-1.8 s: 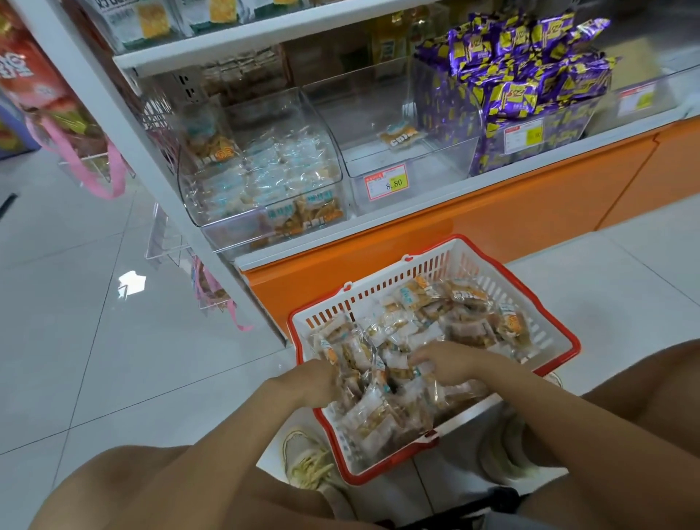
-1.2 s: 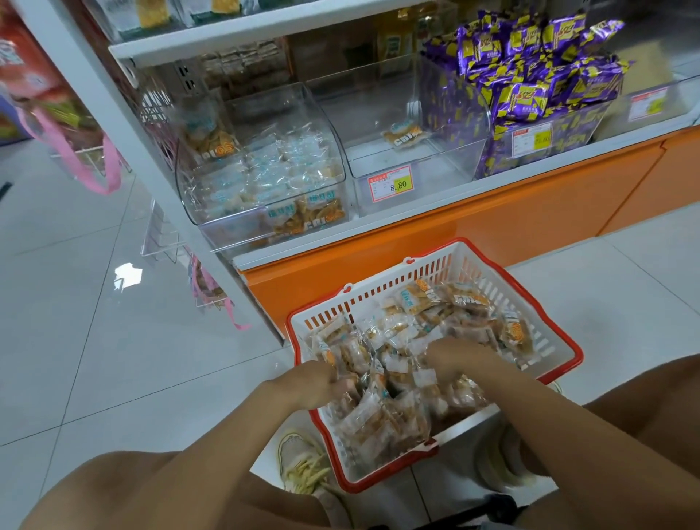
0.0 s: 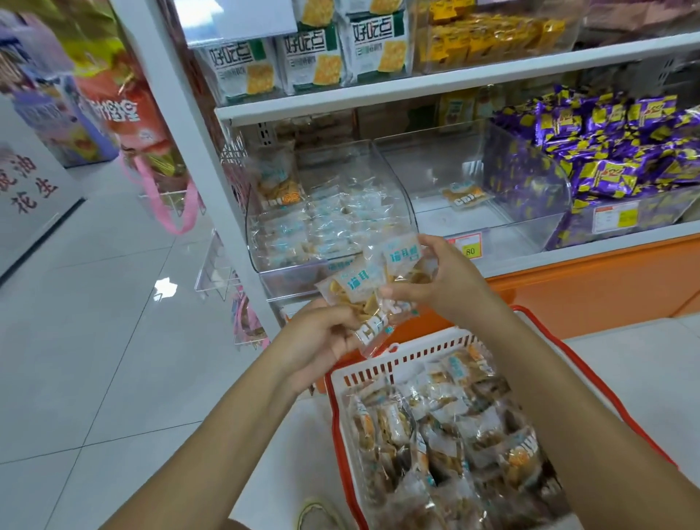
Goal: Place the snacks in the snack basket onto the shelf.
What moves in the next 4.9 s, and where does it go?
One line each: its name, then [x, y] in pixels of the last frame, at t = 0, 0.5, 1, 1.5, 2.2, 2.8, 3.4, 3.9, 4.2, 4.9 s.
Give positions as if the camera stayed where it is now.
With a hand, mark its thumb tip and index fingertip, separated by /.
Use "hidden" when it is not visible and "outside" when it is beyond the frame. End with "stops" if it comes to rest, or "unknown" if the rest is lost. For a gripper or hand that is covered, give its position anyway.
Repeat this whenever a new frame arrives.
pair of clear snack packets with teal lettering: [377, 290] [323, 272] [308, 181] [280, 191] stops
pair of clear snack packets with teal lettering: hidden hidden hidden hidden hidden hidden [405, 502] [414, 450] [415, 370] [397, 328]
left hand: [362, 326]/[381, 304] [328, 244]/[341, 256] [283, 226]/[277, 214] [296, 231]/[288, 198] [291, 219]/[274, 180] [367, 385]/[360, 393] [351, 445]/[343, 454] [366, 421]/[357, 437] [397, 338]/[412, 371] [366, 334]/[375, 322]
right hand: [376, 287]/[401, 243] [326, 253]/[330, 214] [302, 195]/[314, 186] [291, 211]/[304, 175] [290, 201]/[294, 185] [386, 403]/[401, 408] [410, 527]/[425, 476] [415, 465]/[432, 434] [405, 400]/[421, 349] [419, 357]/[423, 313]

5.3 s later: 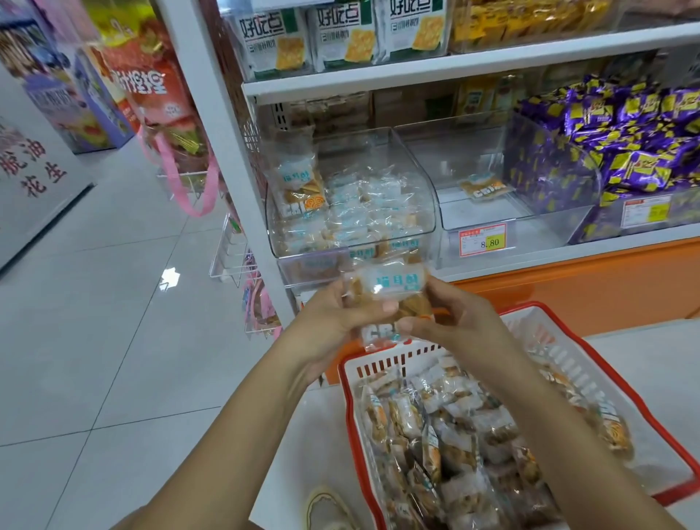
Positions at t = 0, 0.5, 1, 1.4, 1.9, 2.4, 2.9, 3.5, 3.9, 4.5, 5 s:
pair of clear snack packets with teal lettering: [388, 297] [327, 228] [303, 194] [291, 187] [299, 195] [295, 190] stops
clear snack packet with teal lettering: hidden hidden hidden hidden hidden hidden [398, 458] [402, 405] [390, 338] [389, 319] [367, 261]
clear snack packet with teal lettering: hidden hidden hidden hidden hidden hidden [404, 470] [416, 399] [404, 323] [410, 322] [391, 285]
left hand: [392, 306]/[392, 286] [322, 231]/[312, 217] [303, 228]/[300, 202] [287, 218]/[291, 205] [291, 223]/[290, 209] [318, 278]/[318, 282] [360, 451]/[358, 461] [406, 419]/[393, 433] [387, 299]/[417, 318] [417, 338]/[415, 314] [382, 287]/[365, 252]
right hand: [396, 323]/[392, 285] [328, 246]/[323, 215] [301, 208]/[307, 180] [294, 194]/[314, 159] [321, 193]/[323, 168] [387, 338]/[390, 339] [412, 477]/[411, 428] [429, 396]/[431, 410] [404, 371]/[403, 368] [401, 361]/[409, 301] [384, 309]/[391, 224]

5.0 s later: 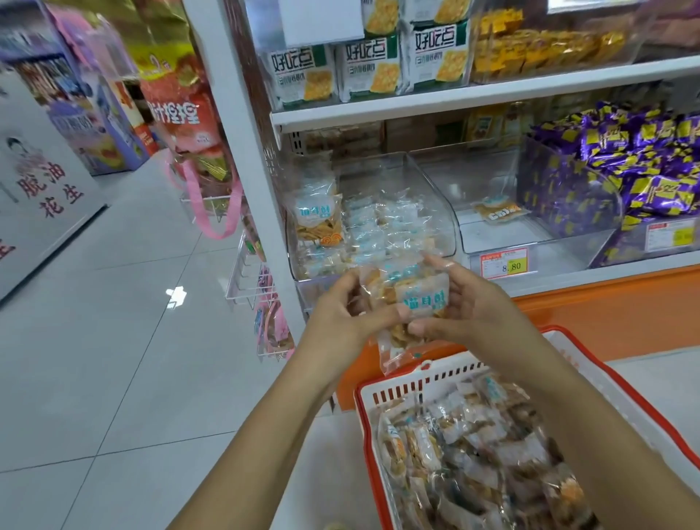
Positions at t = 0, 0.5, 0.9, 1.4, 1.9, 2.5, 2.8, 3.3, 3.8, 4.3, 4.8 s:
clear snack packet with teal lettering: [394, 286] [330, 202] [322, 222] [311, 226] [312, 224] [327, 265] [327, 265] [327, 265] [327, 228] [311, 223] [314, 232]
clear snack packet with teal lettering: [420, 311] [347, 219] [331, 239] [312, 242] [315, 245] [316, 250] [324, 327] [290, 453] stops
left hand: [410, 314]/[391, 277] [312, 256]/[308, 246] [308, 259]/[319, 258] [311, 262]/[320, 260] [312, 254]/[320, 261] [353, 309]/[345, 335] [382, 351]/[378, 343] [360, 289]/[361, 307] [319, 247]/[321, 234] [311, 265]/[312, 233] [302, 284]/[308, 266]
right hand: [414, 337]/[417, 249] [335, 231]/[353, 188] [316, 247]/[331, 220] [330, 244]/[342, 211] [320, 250]/[329, 207] [443, 327]/[475, 348] [477, 412]/[487, 408] [409, 353]/[415, 324] [324, 238]/[329, 213] [309, 226]/[324, 205] [312, 259]/[313, 223]

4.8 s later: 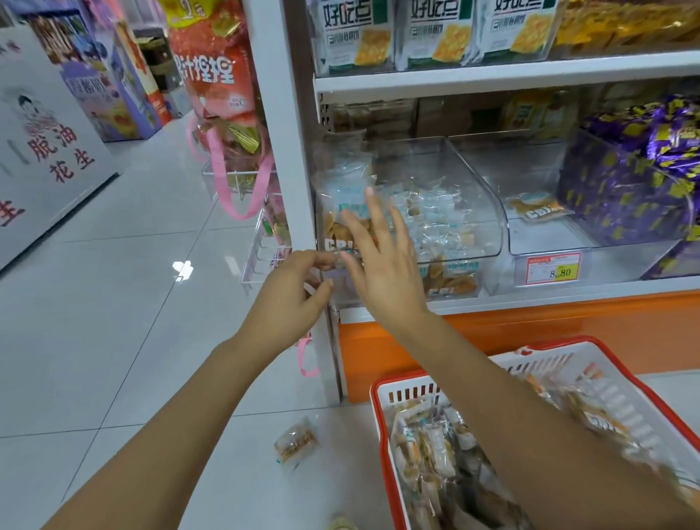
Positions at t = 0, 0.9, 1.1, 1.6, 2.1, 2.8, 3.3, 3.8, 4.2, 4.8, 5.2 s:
clear snack packet with teal lettering: [295, 444] [303, 428] [303, 428] [308, 399] [323, 297] [344, 234] [364, 226] [350, 232] [362, 221] [363, 226] [355, 229]
left hand: [331, 276]/[339, 257] [311, 453]/[303, 430] [309, 446]/[302, 424] [314, 394]/[319, 393] [326, 268]/[344, 289] [327, 219]/[353, 231] [362, 246]/[357, 259] [342, 246]/[338, 233] [362, 230]/[361, 192] [378, 235]/[360, 195] [381, 252]/[351, 203]
right hand: [343, 249]/[347, 209] [317, 280]/[348, 221] [317, 281]/[350, 221] [315, 287]/[348, 227] [334, 302]/[318, 253] [363, 249]/[358, 219] [365, 223]/[366, 204] [353, 237]/[367, 221] [368, 242]/[367, 212] [381, 234]/[369, 198] [371, 203]/[366, 198]

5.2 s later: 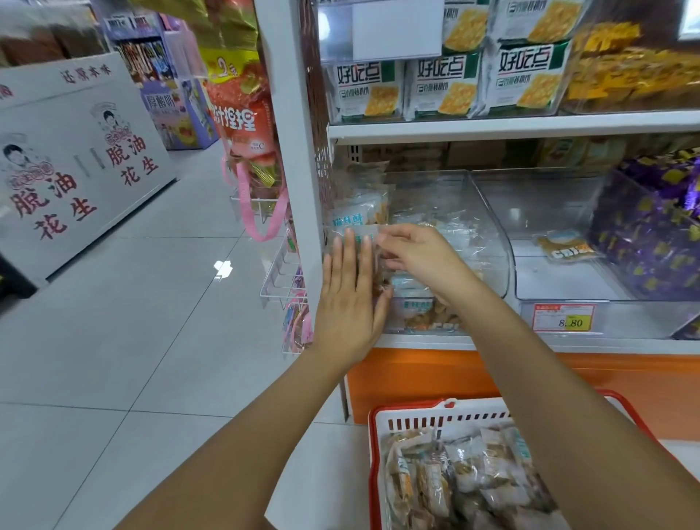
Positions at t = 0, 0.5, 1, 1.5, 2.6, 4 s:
clear snack packet with teal lettering: [366, 257] [358, 266] [363, 268] [361, 269] [350, 267] [350, 267]
clear snack packet with teal lettering: hidden hidden hidden hidden [421, 467] [436, 412]
left hand: [385, 283]/[359, 235] [380, 303]/[359, 253] [388, 299]/[359, 252] [365, 304]/[365, 257] [399, 495]/[419, 478] [410, 385]/[454, 396]
right hand: [377, 237]/[376, 230] [384, 229]/[357, 196] [375, 234]/[364, 219] [402, 222]/[404, 222] [451, 498]/[450, 507] [460, 493]/[455, 486]

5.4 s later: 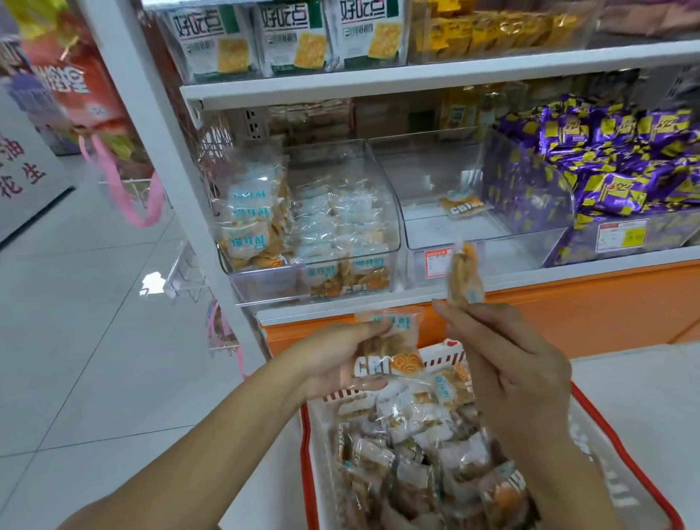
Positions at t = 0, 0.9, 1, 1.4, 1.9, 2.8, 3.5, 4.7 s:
clear snack packet with teal lettering: [387, 345] [386, 329] [384, 312] [349, 253] [334, 167] [307, 156] [303, 162] [302, 161]
clear snack packet with teal lettering: [465, 275] [421, 325] [416, 302] [366, 254] [343, 171] [312, 162] [307, 168] [305, 167]
left hand: [391, 321]/[403, 333] [397, 299]/[428, 304] [407, 323]/[427, 307] [368, 262]/[355, 229] [291, 192]/[273, 151] [272, 215]/[264, 195] [280, 224]/[267, 192] [325, 419]/[309, 422]
right hand: [465, 325]/[446, 301] [448, 279]/[432, 274] [440, 264]/[431, 253] [380, 245]/[368, 243] [331, 178]/[331, 183] [307, 165]/[315, 161] [298, 160]/[320, 174] [414, 407]/[436, 370]

